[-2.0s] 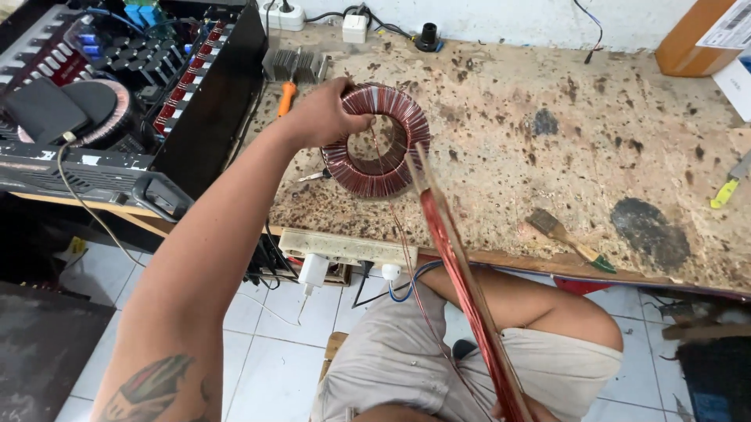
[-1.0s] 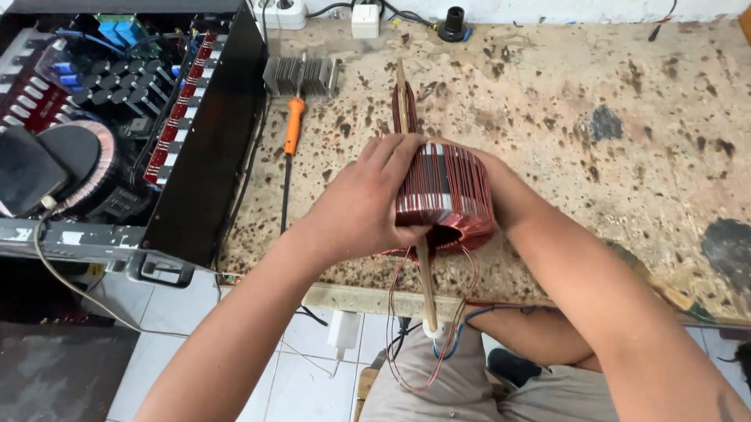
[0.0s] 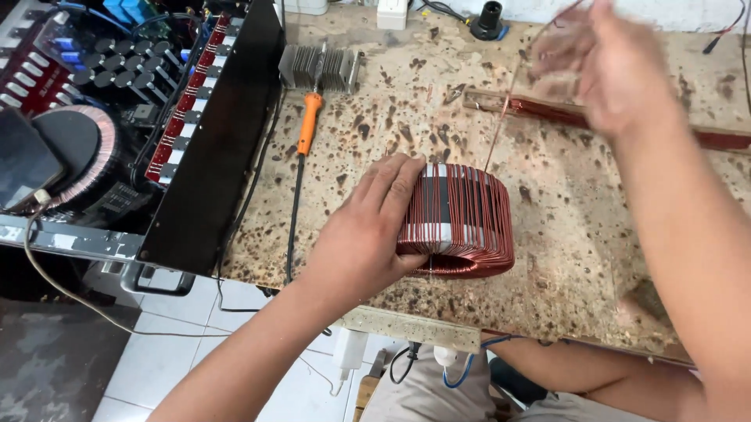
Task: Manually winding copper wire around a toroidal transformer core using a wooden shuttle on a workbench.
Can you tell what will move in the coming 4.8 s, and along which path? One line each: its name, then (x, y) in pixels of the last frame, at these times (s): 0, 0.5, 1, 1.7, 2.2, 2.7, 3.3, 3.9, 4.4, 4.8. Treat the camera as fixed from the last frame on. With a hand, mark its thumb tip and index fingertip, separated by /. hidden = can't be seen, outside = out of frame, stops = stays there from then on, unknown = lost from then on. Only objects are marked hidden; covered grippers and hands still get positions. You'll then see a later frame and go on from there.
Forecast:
copper-wound toroidal transformer core: (451, 219) (454, 220) (471, 223) (464, 292) (449, 304) (447, 301) (452, 286) (443, 214) (460, 213) (457, 208)
loose strand of copper wire: (524, 53) (466, 58) (474, 19) (554, 121) (599, 162) (581, 138) (611, 185) (589, 133) (654, 275) (623, 276)
left hand: (424, 261)/(417, 161) (432, 257)/(425, 159) (463, 256)/(453, 157) (453, 309)/(468, 284) (460, 335)/(467, 328) (451, 331)/(461, 321) (443, 304)/(453, 267) (445, 236)/(422, 162) (450, 235)/(428, 161) (448, 238)/(439, 154)
right hand: (582, 11)/(541, 36) (459, 87)/(450, 84) (471, 27)/(464, 36) (493, 215)/(476, 208) (506, 264)/(490, 257) (491, 257)/(483, 243) (518, 261)/(495, 250) (479, 180)/(453, 179) (523, 334)/(491, 324) (495, 347)/(469, 335)

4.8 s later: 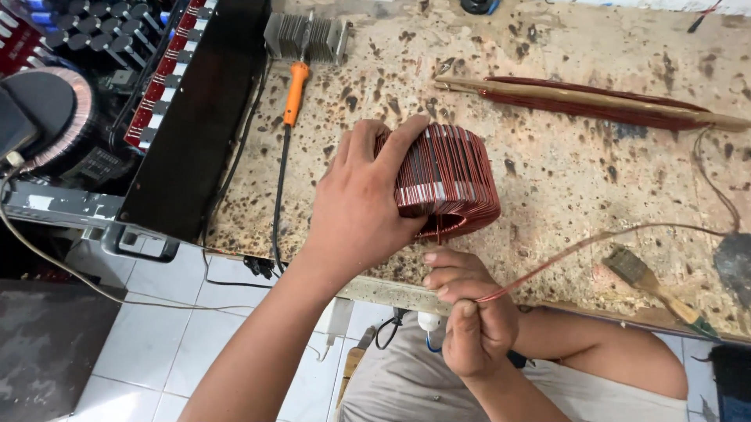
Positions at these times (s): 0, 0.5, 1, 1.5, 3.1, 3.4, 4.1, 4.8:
copper-wound toroidal transformer core: (437, 181) (436, 181) (436, 179) (441, 185) (420, 165) (421, 163) (434, 179) (431, 189)
wooden shuttle loaded with copper wire: (596, 104) (596, 104) (596, 104) (596, 104) outside (689, 177) (478, 311) (421, 241)
loose strand of copper wire: (593, 240) (597, 273) (574, 222) (622, 299) (537, 212) (502, 233) (396, 295) (467, 287)
left hand: (428, 211)/(419, 125) (424, 217)/(419, 125) (419, 232)/(420, 124) (431, 231)/(421, 125) (437, 156)/(419, 92) (435, 147)/(416, 95) (448, 191)/(436, 91) (412, 224)/(415, 117)
right hand: (469, 312)/(446, 303) (494, 331)/(462, 326) (437, 268)/(420, 269) (448, 298)/(419, 301) (748, 104)/outside unknown

